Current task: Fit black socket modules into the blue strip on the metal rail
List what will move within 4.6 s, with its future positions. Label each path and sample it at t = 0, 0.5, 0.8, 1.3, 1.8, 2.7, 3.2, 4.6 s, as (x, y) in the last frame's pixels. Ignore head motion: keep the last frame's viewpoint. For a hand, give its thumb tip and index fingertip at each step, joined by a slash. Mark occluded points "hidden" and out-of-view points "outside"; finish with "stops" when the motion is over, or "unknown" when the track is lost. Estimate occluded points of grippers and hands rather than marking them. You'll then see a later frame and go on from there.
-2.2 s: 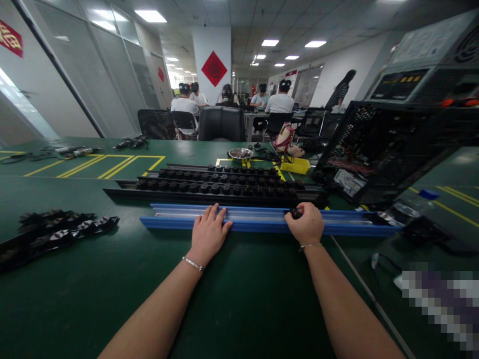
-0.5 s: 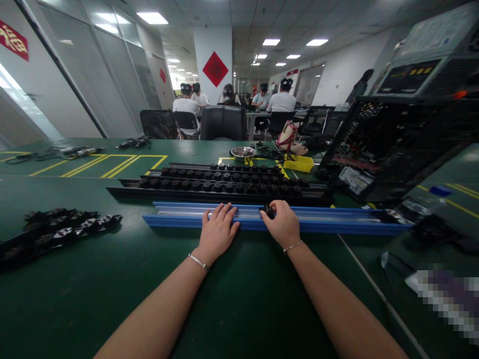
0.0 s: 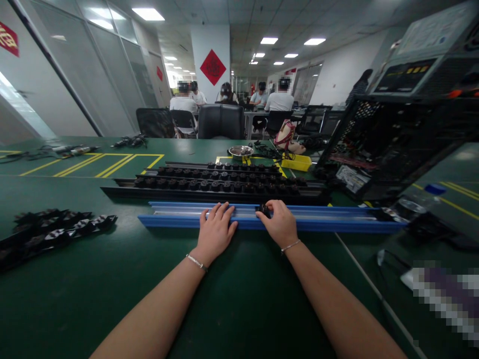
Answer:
black socket module: (265, 209) (258, 210) (254, 209) (249, 210) (246, 210) (238, 210) (233, 211) (223, 209)
right hand: (260, 211)/(265, 208) (258, 213)/(261, 209) (257, 214)/(257, 210) (257, 218)/(255, 214) (254, 222)/(250, 218) (250, 227)/(242, 213) (249, 228)/(241, 214) (248, 226)/(245, 216)

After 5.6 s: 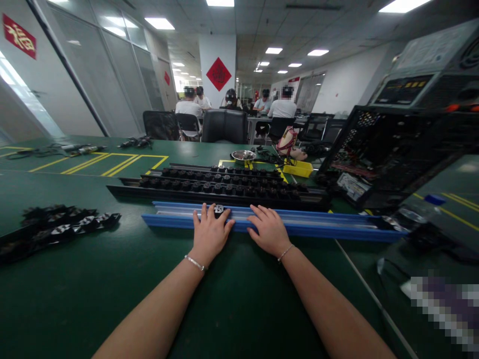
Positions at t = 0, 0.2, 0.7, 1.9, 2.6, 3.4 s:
black socket module: (219, 210) (217, 210) (212, 210) (199, 208) (187, 207) (175, 206)
left hand: (233, 222)/(229, 209) (231, 220)/(228, 210) (223, 215)/(223, 211) (208, 211)/(209, 208) (194, 208)/(197, 208) (181, 206)/(184, 205)

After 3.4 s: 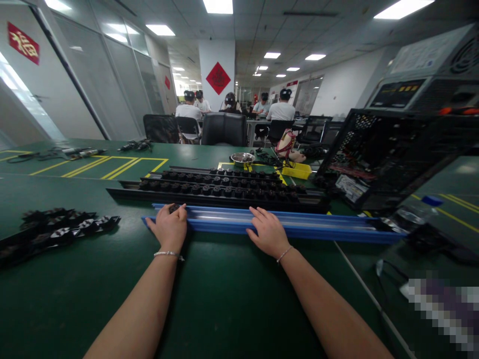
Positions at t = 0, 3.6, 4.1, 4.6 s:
black socket module: (174, 208) hidden (104, 226) (115, 229)

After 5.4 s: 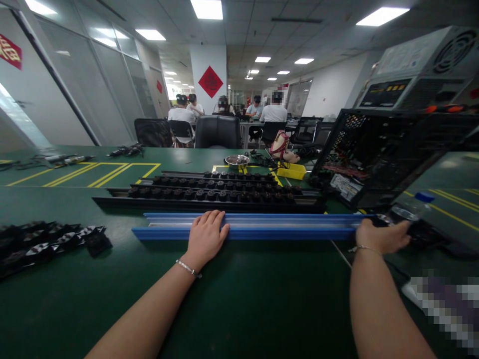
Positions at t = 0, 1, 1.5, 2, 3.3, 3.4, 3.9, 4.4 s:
black socket module: (378, 221) (368, 220) (357, 219) (346, 217) (327, 215) (326, 215) (313, 215) (308, 215)
right hand: (364, 221)/(404, 221) (357, 217)/(366, 217) unknown

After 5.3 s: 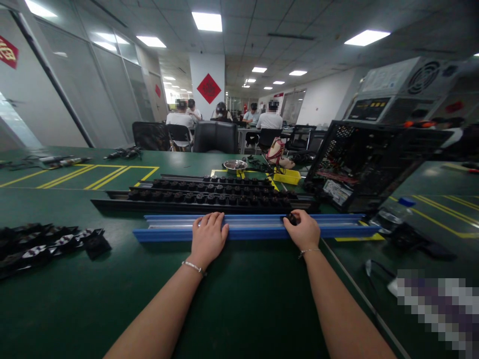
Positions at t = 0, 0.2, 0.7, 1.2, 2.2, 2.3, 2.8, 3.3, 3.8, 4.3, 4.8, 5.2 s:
black socket module: (294, 218) (290, 218) (283, 219) (276, 218) (266, 218) (266, 218) (262, 218) (260, 218) (251, 218) (249, 218) (246, 219) (244, 219)
right hand: (286, 218)/(291, 214) (283, 218)/(287, 214) (277, 218)/(281, 215) (269, 218)/(274, 216) (257, 219)/(264, 217) (257, 220)/(263, 217) (255, 221)/(261, 217) (253, 221)/(258, 217) (249, 223)/(250, 216) (250, 223)/(249, 215) stops

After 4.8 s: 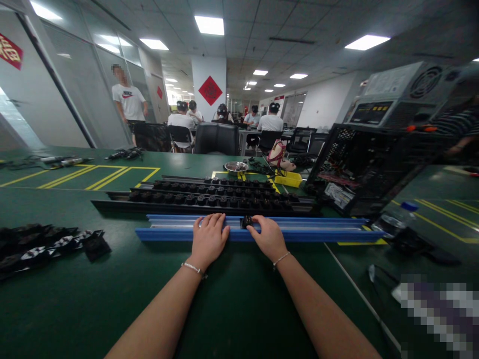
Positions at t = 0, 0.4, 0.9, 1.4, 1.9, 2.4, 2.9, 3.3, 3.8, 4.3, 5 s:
black socket module: (247, 221) (245, 221) (241, 222) (239, 222) (234, 221) (228, 221) (226, 220) (226, 221) (224, 222) (223, 222) (218, 222)
left hand: (228, 227)/(227, 215) (228, 227)/(227, 215) (228, 227)/(227, 214) (228, 227)/(227, 214) (228, 227)/(226, 213) (229, 227)/(226, 213) (228, 227)/(223, 209) (228, 227)/(225, 210) (227, 224)/(225, 214) (225, 224)/(223, 213) (219, 223)/(217, 213)
right hand: (249, 226)/(250, 220) (248, 226)/(248, 220) (247, 228)/(247, 227) (245, 229)/(245, 231) (240, 236)/(238, 227) (234, 241)/(232, 226) (232, 242)/(229, 225) (238, 239)/(229, 225) (237, 242)/(229, 227) (237, 239)/(235, 229) (238, 237)/(237, 231)

